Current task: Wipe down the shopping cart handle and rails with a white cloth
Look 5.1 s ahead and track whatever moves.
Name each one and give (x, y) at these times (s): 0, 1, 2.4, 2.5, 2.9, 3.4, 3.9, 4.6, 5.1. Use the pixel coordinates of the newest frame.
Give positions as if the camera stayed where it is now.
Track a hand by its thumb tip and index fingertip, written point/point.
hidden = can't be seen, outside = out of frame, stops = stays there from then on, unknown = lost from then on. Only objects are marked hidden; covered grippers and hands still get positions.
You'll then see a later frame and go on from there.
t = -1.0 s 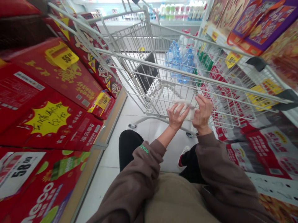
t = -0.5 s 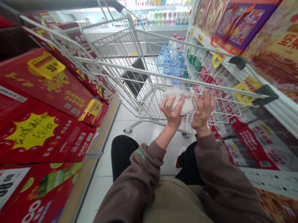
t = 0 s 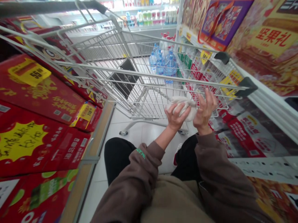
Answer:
white cloth: (183, 108) (211, 110) (194, 109) (199, 103) (198, 103) (187, 90) (168, 92) (111, 81) (80, 65)
left hand: (182, 113)/(186, 110) (213, 120)/(218, 119) (200, 113)/(202, 114) (200, 108)/(206, 107) (200, 106)/(204, 105) (189, 99)/(194, 95) (170, 95)/(174, 92) (119, 86)/(120, 80) (94, 72)/(91, 63)
right hand: (200, 112)/(198, 95) (233, 115)/(235, 100) (232, 109)/(231, 94) (233, 108)/(233, 92) (228, 100)/(227, 83) (227, 97)/(222, 82) (227, 98)/(221, 83) (223, 98)/(219, 85) (222, 98)/(219, 85)

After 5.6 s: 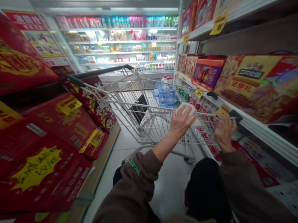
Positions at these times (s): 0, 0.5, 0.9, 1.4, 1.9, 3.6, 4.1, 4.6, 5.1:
white cloth: (188, 114) (144, 130) (171, 155) (175, 159) (167, 153) (169, 183) (171, 178) (170, 181) (174, 167)
left hand: (189, 117)/(192, 116) (143, 135)/(145, 128) (170, 157)/(174, 152) (174, 164)/(178, 157) (168, 153)/(167, 146) unknown
right hand: (221, 122)/(216, 114) (204, 119)/(207, 113) (176, 105)/(176, 105) (177, 100)/(177, 103) (169, 162)/(173, 142) (188, 179)/(174, 168) (193, 156)/(198, 149) (177, 183)/(172, 185) (179, 163)/(179, 164)

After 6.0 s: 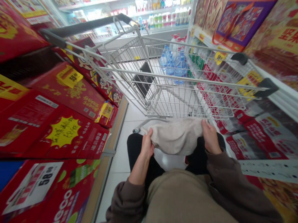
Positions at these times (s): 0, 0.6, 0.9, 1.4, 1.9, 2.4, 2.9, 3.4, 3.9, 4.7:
white cloth: (176, 135) (171, 132) (172, 133) (179, 136) (181, 134) (173, 124) (173, 137) (171, 129) (171, 134) (173, 135)
left hand: (153, 127)/(155, 128) (158, 134)/(174, 124) (159, 136)/(175, 126) (173, 141)/(169, 116) (170, 134)/(161, 134) (163, 119)/(161, 118) (177, 123)/(178, 123) (166, 131)/(169, 131) (165, 131)/(172, 127) (165, 133)/(174, 127)
right hand: (203, 120)/(198, 127) (168, 141)/(171, 144) (175, 134)/(175, 139) (187, 132)/(181, 131) (195, 127)/(191, 128) (188, 119)/(185, 121) (176, 125)/(175, 132) (172, 132)/(169, 128) (175, 134)/(177, 127) (175, 135)/(173, 134)

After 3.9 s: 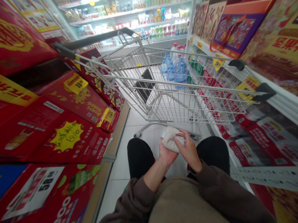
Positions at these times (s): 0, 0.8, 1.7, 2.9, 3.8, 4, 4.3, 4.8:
white cloth: (171, 139) (174, 139) (174, 138) (178, 136) (175, 141) (177, 136) (206, 118) (253, 84)
left hand: (166, 136)/(173, 131) (166, 137)/(174, 131) (168, 136)/(173, 130) (171, 131)/(175, 130) (174, 132)/(176, 133) (178, 131)/(186, 131) (195, 121)/(196, 114) (179, 77)/(165, 85)
right hand: (176, 138)/(177, 131) (176, 139)/(174, 139) (176, 142)/(175, 136) (177, 142)/(183, 132) (177, 149)/(174, 135) (181, 146)/(180, 131) (206, 126)/(219, 111) (246, 90)/(252, 79)

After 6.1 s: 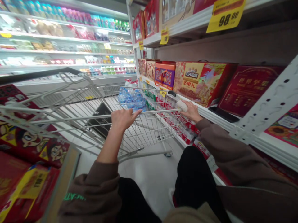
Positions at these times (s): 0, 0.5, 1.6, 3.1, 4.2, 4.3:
white cloth: (182, 106) (168, 108) (179, 109) (173, 113) (192, 113) (183, 121)
left hand: (141, 110)/(130, 116) (135, 114)/(123, 121) (135, 119)/(122, 125) (137, 117)/(124, 124) (139, 117)/(125, 122) (143, 117)/(131, 120)
right hand: (178, 111)/(181, 101) (168, 114)/(165, 103) (182, 116)/(177, 107) (178, 121)/(173, 112) (190, 121)/(189, 113) (186, 125)/(182, 117)

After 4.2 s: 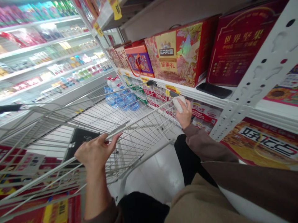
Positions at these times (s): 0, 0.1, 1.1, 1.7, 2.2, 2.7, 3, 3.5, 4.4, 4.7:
white cloth: (179, 103) (172, 115) (159, 108) (165, 113) (164, 115) (177, 106) (162, 116) (177, 108) (168, 122) (179, 107)
left hand: (118, 134)/(106, 143) (121, 132)/(111, 139) (154, 114)/(153, 111) (143, 121)/(140, 114) (131, 127)/(127, 123) (130, 129)/(127, 121) (125, 130)/(124, 122) (148, 133)/(143, 124) (162, 132)/(159, 123) (132, 131)/(119, 125)
right hand: (180, 113)/(176, 103) (176, 118)/(169, 111) (168, 112)/(159, 104) (167, 121)/(163, 111) (168, 118)/(161, 111) (175, 113)/(172, 105) (167, 121)/(159, 115) (174, 117)/(173, 108) (171, 124)/(167, 117) (179, 113)/(180, 104)

